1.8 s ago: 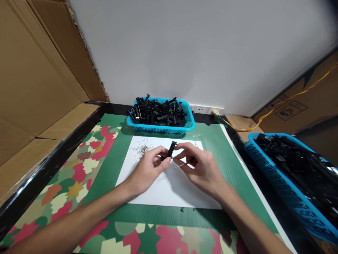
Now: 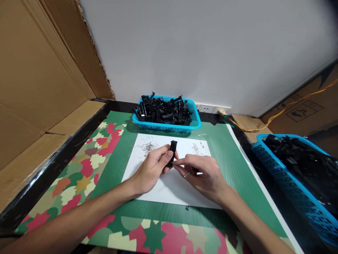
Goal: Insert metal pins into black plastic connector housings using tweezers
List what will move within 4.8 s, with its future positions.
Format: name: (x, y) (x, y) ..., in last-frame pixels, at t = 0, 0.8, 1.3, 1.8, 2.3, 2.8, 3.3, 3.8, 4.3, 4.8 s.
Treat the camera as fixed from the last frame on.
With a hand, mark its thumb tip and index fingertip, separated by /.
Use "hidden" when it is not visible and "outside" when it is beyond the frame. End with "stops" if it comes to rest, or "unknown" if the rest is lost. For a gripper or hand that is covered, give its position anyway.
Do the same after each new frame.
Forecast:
black plastic connector housing: (172, 154) (175, 159) (181, 154) (177, 157) (174, 163) (172, 164) (172, 163) (168, 141) (150, 131) (147, 128)
thin metal tweezers: (187, 174) (187, 172) (186, 163) (185, 156) (184, 149) (182, 149) (181, 152) (195, 142) (169, 152) (159, 151)
left hand: (174, 151)/(178, 161) (176, 151)/(184, 163) (178, 161)/(177, 148) (174, 163)/(174, 160) (173, 164)/(174, 168) (173, 164)/(174, 169) (172, 164)/(174, 170) (167, 142)/(163, 140) (152, 130)/(149, 129) (150, 130)/(145, 127)
right hand: (178, 166)/(174, 168) (187, 162)/(173, 161) (191, 157)/(181, 157) (188, 156)/(177, 150) (179, 151)/(178, 154) (177, 153)/(176, 161) (176, 156)/(174, 163) (197, 142)/(192, 144) (168, 154)/(166, 153) (157, 156)/(156, 154)

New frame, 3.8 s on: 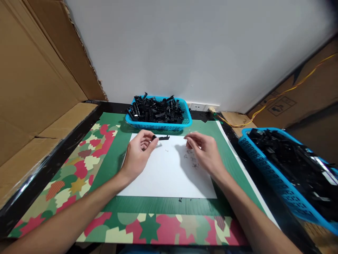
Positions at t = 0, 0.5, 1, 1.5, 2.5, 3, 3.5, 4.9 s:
black plastic connector housing: (161, 138) (142, 130) (140, 128) (154, 137) (169, 153) stops
thin metal tweezers: (186, 138) (163, 149) (153, 149) (170, 142) (180, 146) (180, 146) (187, 133) (180, 135)
left hand: (159, 140)/(156, 138) (145, 129)/(142, 128) (143, 129)/(138, 127) (158, 139)/(153, 138) (170, 160)/(166, 161) (171, 160)/(166, 160) (169, 159)/(167, 160) (164, 157)/(164, 159)
right hand: (188, 138)/(184, 140) (161, 151)/(159, 150) (151, 154)/(150, 152) (167, 144)/(165, 145) (174, 146)/(171, 147) (174, 146)/(172, 149) (181, 133)/(174, 136) (174, 138)/(169, 141)

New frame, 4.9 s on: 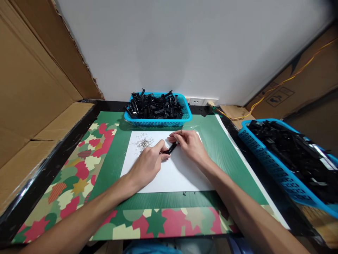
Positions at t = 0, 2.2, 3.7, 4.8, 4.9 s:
black plastic connector housing: hidden hidden (156, 129) (168, 149) (169, 150)
thin metal tweezers: (181, 131) (252, 115) (172, 141) (183, 140) (184, 139)
left hand: (166, 153)/(166, 155) (153, 117)/(152, 119) (156, 132)/(154, 126) (163, 137)/(165, 143) (164, 137)/(166, 140)
right hand: (175, 134)/(170, 137) (266, 114)/(248, 118) (172, 142)/(170, 144) (177, 142)/(178, 143) (177, 142)/(178, 143)

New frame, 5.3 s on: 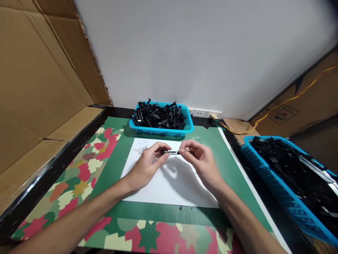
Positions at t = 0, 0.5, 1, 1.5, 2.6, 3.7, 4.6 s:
black plastic connector housing: (171, 152) (170, 155) (167, 150) (168, 152) (171, 159) (166, 166) (168, 165)
thin metal tweezers: (186, 150) (184, 159) (181, 169) (185, 174) (190, 147) (171, 160) (177, 153)
left hand: (169, 154)/(172, 150) (173, 166)/(171, 160) (167, 162)/(164, 148) (167, 163)/(165, 150) (170, 163)/(169, 161) (171, 168)/(168, 172) (167, 166)/(170, 169)
right hand: (179, 149)/(181, 152) (177, 150)/(179, 155) (170, 161)/(168, 164) (170, 164)/(166, 167) (186, 152)/(176, 146) (172, 156)/(172, 159) (172, 156)/(172, 165)

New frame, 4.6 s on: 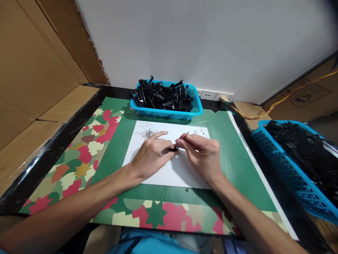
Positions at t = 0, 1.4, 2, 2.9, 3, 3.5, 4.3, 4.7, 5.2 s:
black plastic connector housing: (174, 148) (139, 112) (157, 125) (174, 140) (177, 141) (188, 144) (183, 141) (178, 148) (179, 147)
thin metal tweezers: (186, 136) (157, 133) (160, 138) (165, 147) hidden hidden hidden (171, 158) (172, 156)
left hand: (173, 149)/(176, 152) (143, 112)/(143, 111) (162, 126)/(168, 124) (177, 144)/(181, 143) (178, 146)/(184, 144) (181, 162)/(195, 160) (188, 153)/(188, 156) (185, 154)/(182, 161) (183, 152)/(179, 161)
right hand: (180, 139)/(180, 149) (158, 135)/(157, 139) (171, 126)/(173, 133) (193, 170)/(190, 176) (193, 170)/(191, 175) (192, 163)/(190, 165) (198, 142)/(199, 148) (189, 145)/(188, 148) (187, 143)/(186, 147)

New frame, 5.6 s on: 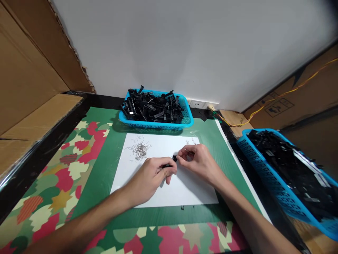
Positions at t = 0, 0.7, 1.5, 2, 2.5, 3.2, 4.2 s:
black plastic connector housing: (171, 162) (170, 163) (170, 161) (170, 161) (172, 163) (173, 162) (178, 158)
thin metal tweezers: (164, 174) (164, 174) (164, 172) (162, 172) (195, 143) (192, 143) hidden
left hand: (177, 167)/(173, 179) (177, 166)/(174, 177) (176, 165)/(173, 175) (176, 165)/(172, 176) (178, 165)/(173, 177) (177, 164)/(171, 176) (173, 160)/(168, 171)
right hand: (179, 158)/(179, 163) (179, 158)/(177, 160) (179, 157)/(177, 159) (182, 156)/(178, 158) (189, 142)/(176, 142) (188, 141)/(176, 146) (189, 146)/(177, 147)

